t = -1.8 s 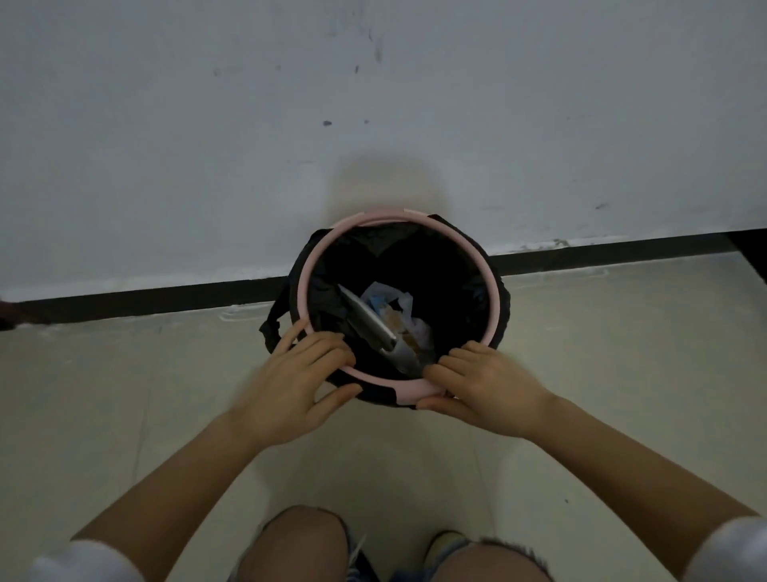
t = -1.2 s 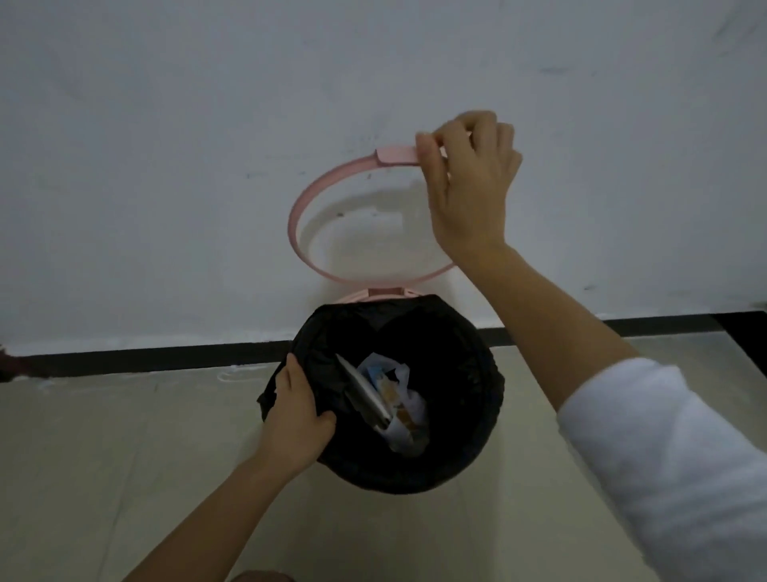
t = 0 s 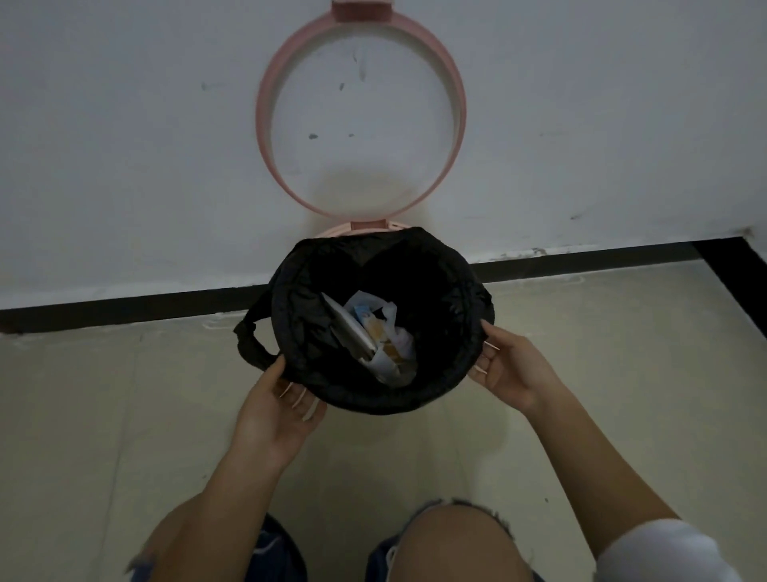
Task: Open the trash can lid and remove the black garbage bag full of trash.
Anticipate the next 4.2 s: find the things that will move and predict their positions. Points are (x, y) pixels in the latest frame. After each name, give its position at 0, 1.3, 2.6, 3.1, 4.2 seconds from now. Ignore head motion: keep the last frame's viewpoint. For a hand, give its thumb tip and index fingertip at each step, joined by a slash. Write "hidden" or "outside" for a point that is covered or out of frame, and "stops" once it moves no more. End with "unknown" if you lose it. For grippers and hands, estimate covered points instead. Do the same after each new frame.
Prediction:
black garbage bag full of trash: (378, 322) (369, 327) (372, 311) (358, 312) (370, 341)
left hand: (294, 357)/(309, 361) (312, 392)/(324, 390) (255, 297)/(260, 314) (258, 223)/(257, 244) (384, 241)/(392, 230)
right hand: (479, 323)/(467, 325) (428, 347)/(420, 361) (482, 305)/(477, 336) (469, 197)/(459, 188) (401, 244)/(382, 219)

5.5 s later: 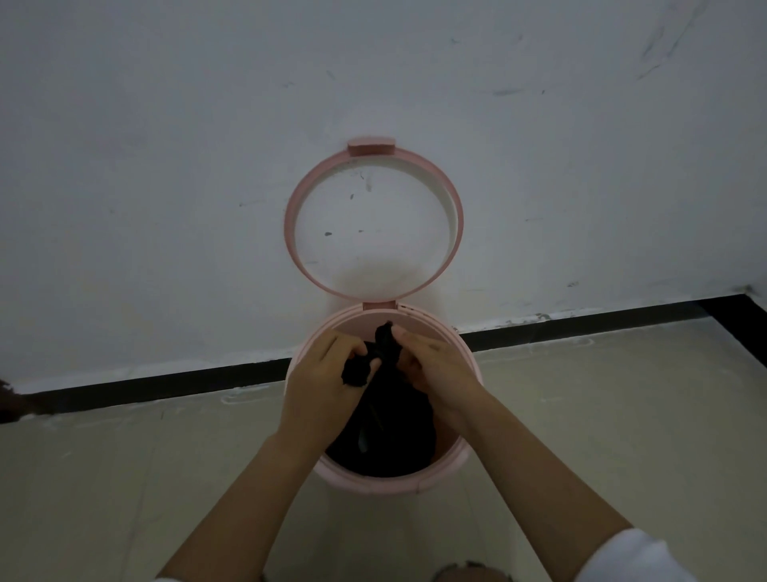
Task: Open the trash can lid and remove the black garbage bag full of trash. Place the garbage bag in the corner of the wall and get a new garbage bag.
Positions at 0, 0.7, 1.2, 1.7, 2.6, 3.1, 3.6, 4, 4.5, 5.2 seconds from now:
black garbage bag full of trash: (383, 420) (378, 407) (379, 410) (379, 409) (378, 415) (383, 391) (250, 244) hidden hidden hidden
left hand: (373, 356)/(361, 356) (335, 352)/(338, 364) (306, 373)/(297, 402) (271, 382)/(266, 409) (382, 328)/(387, 331) (312, 319)/(303, 301) unknown
right hand: (388, 331)/(383, 352) (418, 346)/(424, 351) (449, 360)/(449, 357) (482, 357)/(482, 355) (382, 356)/(368, 334) (382, 284)/(396, 296) unknown

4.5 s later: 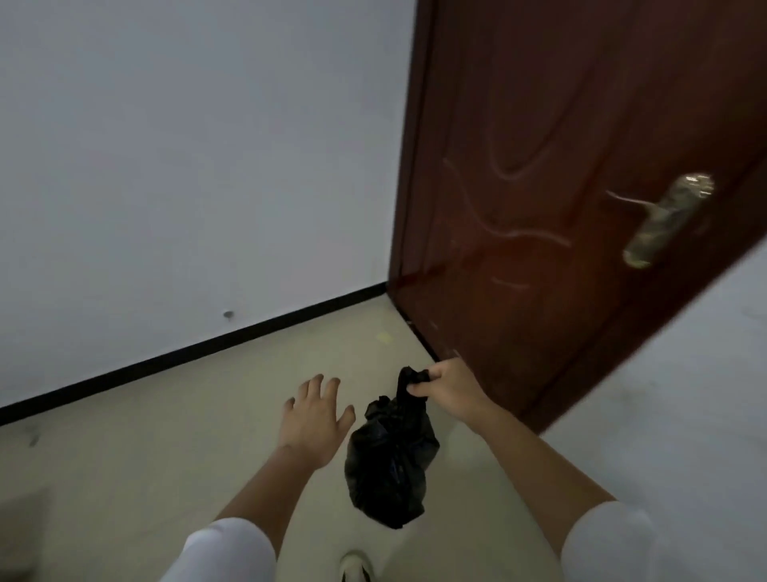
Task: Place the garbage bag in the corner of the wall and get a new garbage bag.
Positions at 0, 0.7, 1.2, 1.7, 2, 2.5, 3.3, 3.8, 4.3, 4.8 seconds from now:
black garbage bag full of trash: (391, 457) (234, 335) (195, 337) (190, 351) (185, 355) (187, 359) (187, 359) hidden hidden hidden
left hand: (352, 401)/(338, 375) (115, 262)/(113, 254) (94, 239)/(103, 223) (102, 249)/(104, 226) (100, 247)/(102, 225) (97, 252)/(97, 221) (117, 343)/(145, 330) outside unknown
right hand: (409, 388)/(433, 398) (195, 260)/(193, 259) (160, 279)/(162, 284) (163, 299)/(161, 297) (164, 309)/(158, 307) (146, 296)/(152, 304) (123, 354)/(139, 368) outside unknown

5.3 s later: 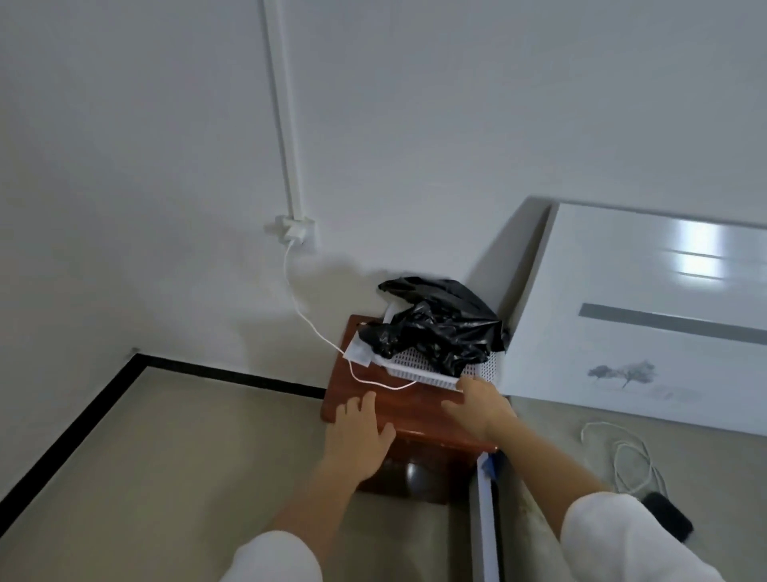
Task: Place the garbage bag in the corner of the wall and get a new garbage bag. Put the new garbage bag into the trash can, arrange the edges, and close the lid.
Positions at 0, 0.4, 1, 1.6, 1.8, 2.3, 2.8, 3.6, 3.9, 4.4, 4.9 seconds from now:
empty black garbage bag: (439, 324) (439, 324) (419, 323) (313, 343) (256, 423) outside outside outside outside outside outside
left hand: (389, 418)/(371, 388) (395, 346)/(377, 322) (367, 316)/(369, 323) (248, 373)/(240, 362) (148, 466)/(141, 455) outside unknown
right hand: (443, 400)/(457, 388) (439, 327)/(450, 314) (427, 292)/(431, 294) (343, 362)/(326, 302) (289, 424)/(260, 387) outside outside outside outside outside outside

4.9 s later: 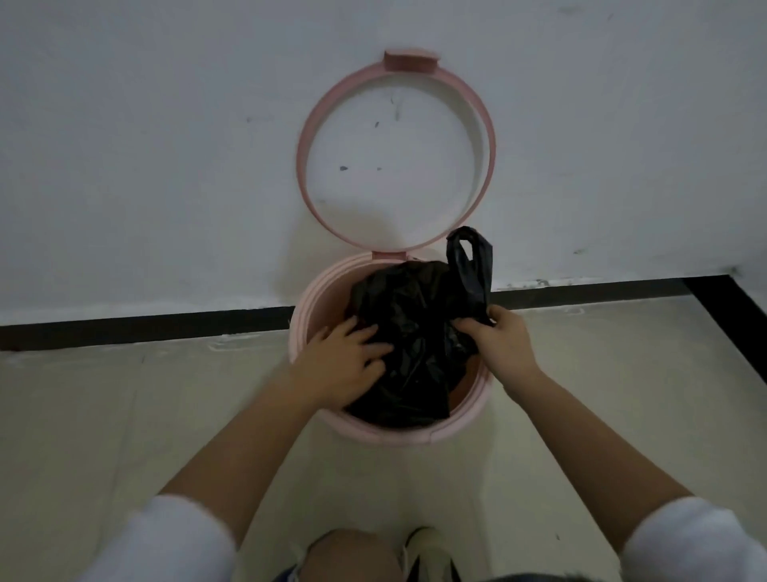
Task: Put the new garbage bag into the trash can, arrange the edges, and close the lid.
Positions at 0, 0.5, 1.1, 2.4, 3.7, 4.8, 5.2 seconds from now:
empty black garbage bag: (411, 340) (427, 336) (409, 356) (384, 329) (397, 327) (398, 350) (397, 342)
left hand: (382, 359)/(389, 338) (416, 431)/(418, 400) (367, 449)/(385, 455) (287, 280)/(281, 273) (299, 330)/(303, 326) (355, 374)/(340, 355) (363, 344)/(361, 287)
right hand: (456, 322)/(458, 322) (518, 337)/(508, 346) (508, 395)/(502, 392) (438, 295)/(446, 265) (463, 275)/(441, 291) (429, 362)/(430, 320) (415, 273)/(413, 247)

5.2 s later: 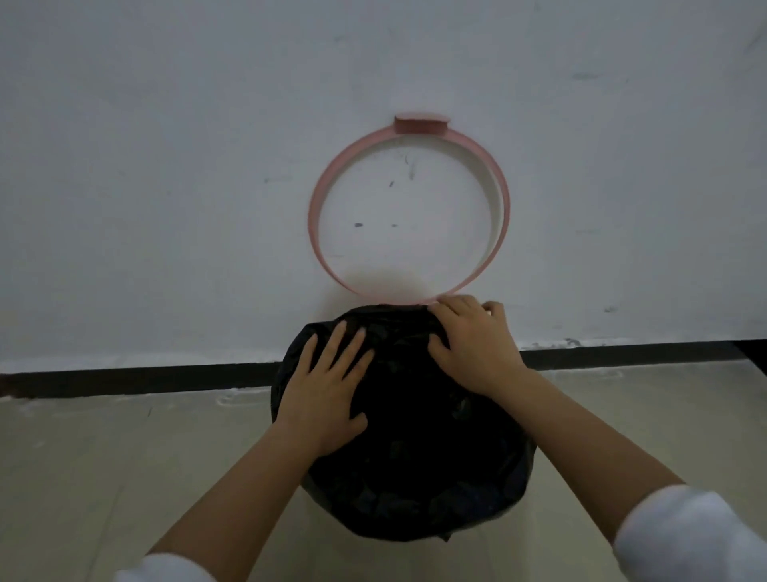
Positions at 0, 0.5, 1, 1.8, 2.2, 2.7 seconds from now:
pink ring lid of the trash can: (409, 215) (409, 215) (409, 215) (421, 368) (408, 406) (401, 386)
empty black garbage bag: (403, 420) (404, 414) (432, 407) (437, 447) stops
left hand: (372, 409)/(373, 345) (364, 419)/(364, 368) (324, 365)/(315, 331) (305, 383)/(311, 388) (326, 407)/(307, 380) (326, 393)/(307, 365)
right hand: (431, 332)/(429, 304) (432, 320)/(433, 317) (486, 201)/(512, 171) (512, 412)/(513, 397) (468, 524)/(457, 484) (440, 495)/(431, 471)

